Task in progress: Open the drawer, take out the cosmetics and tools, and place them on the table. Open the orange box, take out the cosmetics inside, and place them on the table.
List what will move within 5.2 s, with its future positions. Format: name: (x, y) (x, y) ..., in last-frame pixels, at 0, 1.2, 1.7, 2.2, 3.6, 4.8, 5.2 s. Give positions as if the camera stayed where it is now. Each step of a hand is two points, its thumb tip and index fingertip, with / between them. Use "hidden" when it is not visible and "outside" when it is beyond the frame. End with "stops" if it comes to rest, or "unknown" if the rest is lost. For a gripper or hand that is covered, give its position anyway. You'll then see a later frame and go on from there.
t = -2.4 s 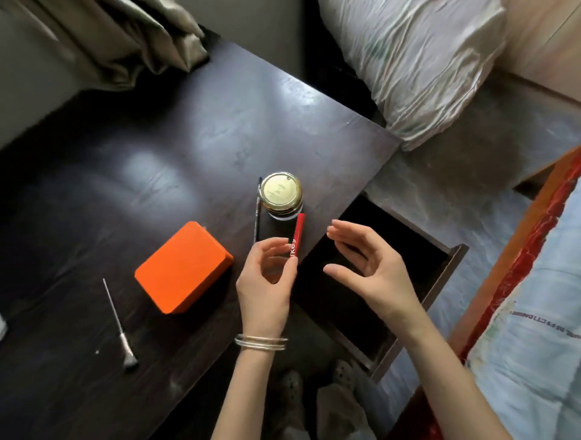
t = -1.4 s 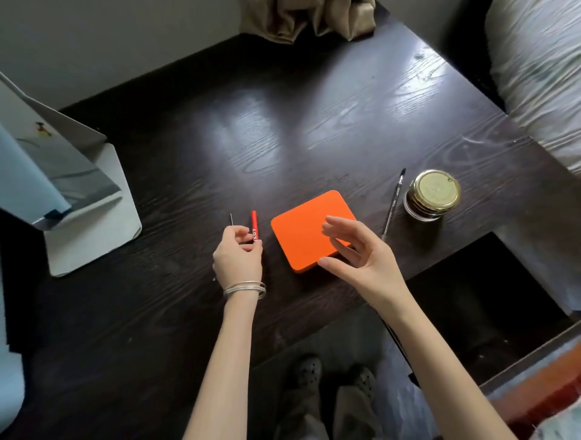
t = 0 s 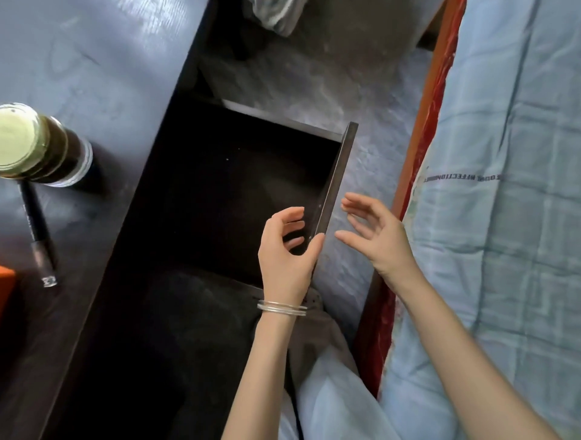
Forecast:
dark wooden drawer: (250, 195) (202, 166) (181, 165) (184, 171) hidden hidden hidden
orange tin box: (5, 286) (5, 286) (5, 286) (5, 286) (5, 286) (5, 286) outside
left hand: (324, 234)/(305, 209) (241, 213)/(218, 190) (217, 220)/(196, 200) (209, 216)/(183, 195) outside outside outside
right hand: (333, 235)/(343, 198) (242, 210)/(246, 176) (196, 204)/(198, 170) (190, 200)/(183, 164) unknown

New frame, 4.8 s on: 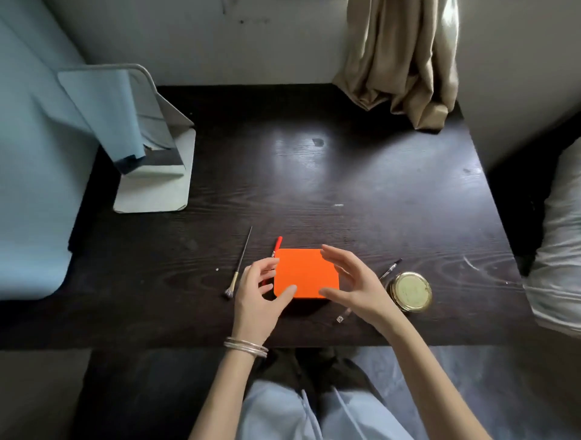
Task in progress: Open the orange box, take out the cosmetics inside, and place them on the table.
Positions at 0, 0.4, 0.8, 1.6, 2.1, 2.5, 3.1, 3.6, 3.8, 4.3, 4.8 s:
orange tin box: (306, 273) (303, 272) (305, 276) (305, 264) (313, 259) (314, 250) (301, 241) stops
left hand: (294, 287)/(281, 260) (291, 289)/(274, 265) (290, 305)/(279, 283) (291, 279)/(274, 258) (302, 266)/(280, 251) (317, 256)/(292, 236) (304, 251)/(280, 216) (307, 246)/(302, 215) (311, 254)/(302, 215) (310, 259)/(303, 219) (309, 259)/(303, 219)
right hand: (319, 294)/(320, 249) (299, 296)/(295, 253) (305, 288)/(300, 247) (295, 288)/(305, 254) (306, 274)/(317, 243) (301, 262)/(317, 233) (298, 252)/(312, 225) (303, 251)/(304, 218) stops

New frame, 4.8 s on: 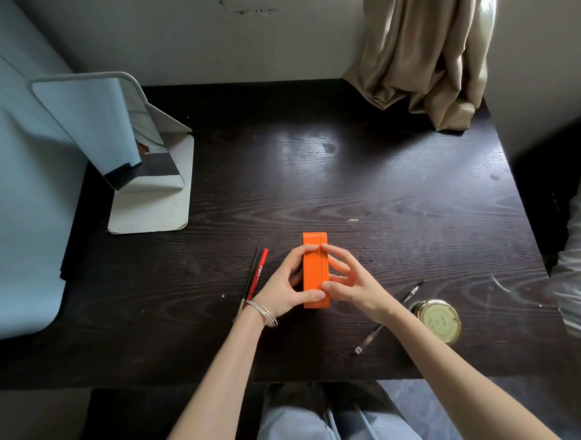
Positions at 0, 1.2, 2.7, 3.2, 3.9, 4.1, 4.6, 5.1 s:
gold cosmetic tube: hidden hidden (304, 272) (304, 272) (302, 263) (289, 263) (223, 264) (227, 262)
left hand: (327, 292)/(319, 246) (325, 290)/(314, 236) (270, 279)/(262, 255) (289, 274)/(280, 253) (307, 269)/(292, 262) (295, 267)/(282, 261) (232, 269)/(220, 265) (236, 265)/(221, 258)
right hand: (320, 285)/(318, 247) (325, 280)/(322, 236) (358, 278)/(356, 258) (353, 277)/(353, 256) (320, 281)/(313, 262) (315, 281)/(308, 262) (284, 269)/(277, 255) (307, 267)/(301, 252)

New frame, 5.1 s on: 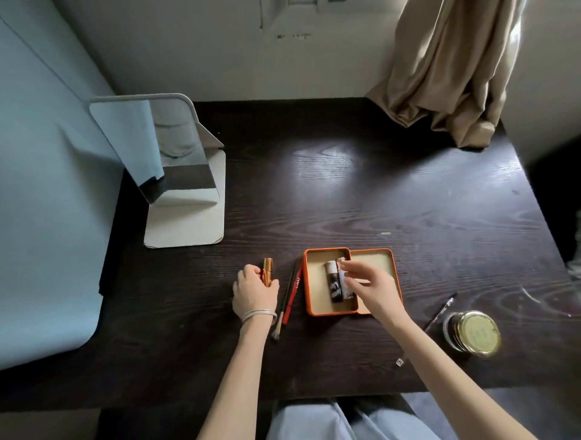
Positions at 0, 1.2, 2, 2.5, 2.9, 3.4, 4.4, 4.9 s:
black tube with white cap: (333, 281) (337, 264) (232, 267) (241, 266) (242, 267) (242, 273) stops
light blue tube with rose-gold top: (345, 279) (345, 279) (345, 279) (345, 279) (345, 279) (345, 279) (335, 267) (232, 273)
left hand: (275, 278)/(260, 271) (339, 273)/(327, 259) (239, 273)/(226, 265) (247, 272)/(236, 264) (248, 272)/(231, 262) (338, 263)/(338, 258) (339, 268)/(326, 262) (236, 271)/(225, 270)
right hand: (348, 279)/(342, 265) (360, 281)/(355, 265) (283, 267)/(280, 249) (288, 262)/(285, 244) (299, 261)/(296, 243) (357, 266)/(354, 250) (364, 271)/(360, 256) (303, 265)/(298, 249)

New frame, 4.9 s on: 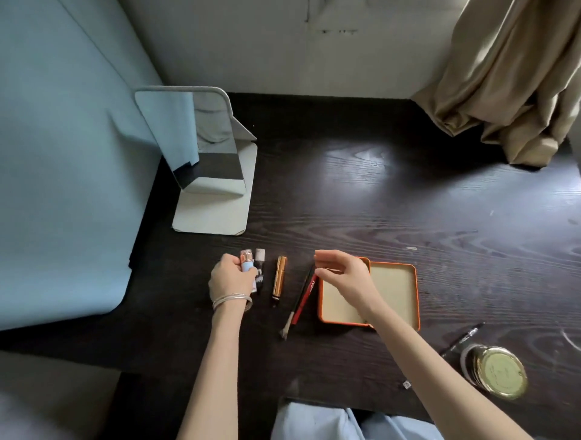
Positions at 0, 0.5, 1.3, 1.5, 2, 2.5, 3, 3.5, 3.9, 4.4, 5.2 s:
orange tin box: (369, 293) (369, 293) (369, 293) (369, 293) (369, 293) (363, 294) (362, 292) (360, 282) (339, 282) (338, 285) (343, 289)
left hand: (252, 267)/(241, 264) (243, 266)/(232, 263) (244, 269)/(228, 262) (256, 266)/(242, 251) (371, 289)/(372, 274) (400, 300)/(402, 290) (414, 296)/(415, 288) (379, 279)/(374, 267) (322, 280)/(316, 265) (315, 283)/(313, 269) (321, 293)/(318, 274)
right hand: (317, 271)/(315, 254) (288, 271)/(288, 253) (300, 274)/(299, 257) (317, 277)/(317, 260) (389, 299)/(390, 283) (409, 304)/(410, 286) (422, 300)/(420, 283) (394, 284)/(391, 272) (365, 287)/(366, 271) (365, 293)/(363, 275) (368, 304)/(369, 281)

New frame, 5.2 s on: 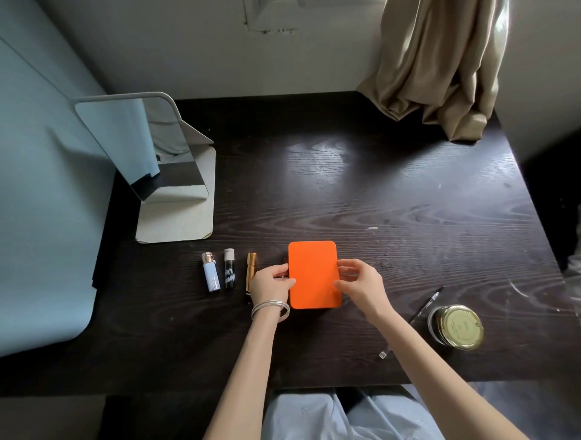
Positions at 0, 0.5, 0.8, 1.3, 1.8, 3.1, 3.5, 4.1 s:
orange tin box: (314, 275) (331, 274) (331, 274) (331, 274) (330, 273) (271, 140) (231, 103) (211, 103)
left hand: (293, 281)/(288, 264) (310, 281)/(306, 263) (310, 280)/(306, 262) (309, 278)/(305, 261) (309, 267)/(303, 262) (266, 155)/(268, 156) (240, 110)/(232, 119) (223, 103)/(215, 118)
right hand: (338, 284)/(336, 263) (356, 286)/(353, 263) (356, 287)/(354, 264) (357, 283)/(356, 260) (351, 279)/(355, 258) (266, 171)/(290, 122) (236, 120)/(248, 81) (222, 118)/(221, 83)

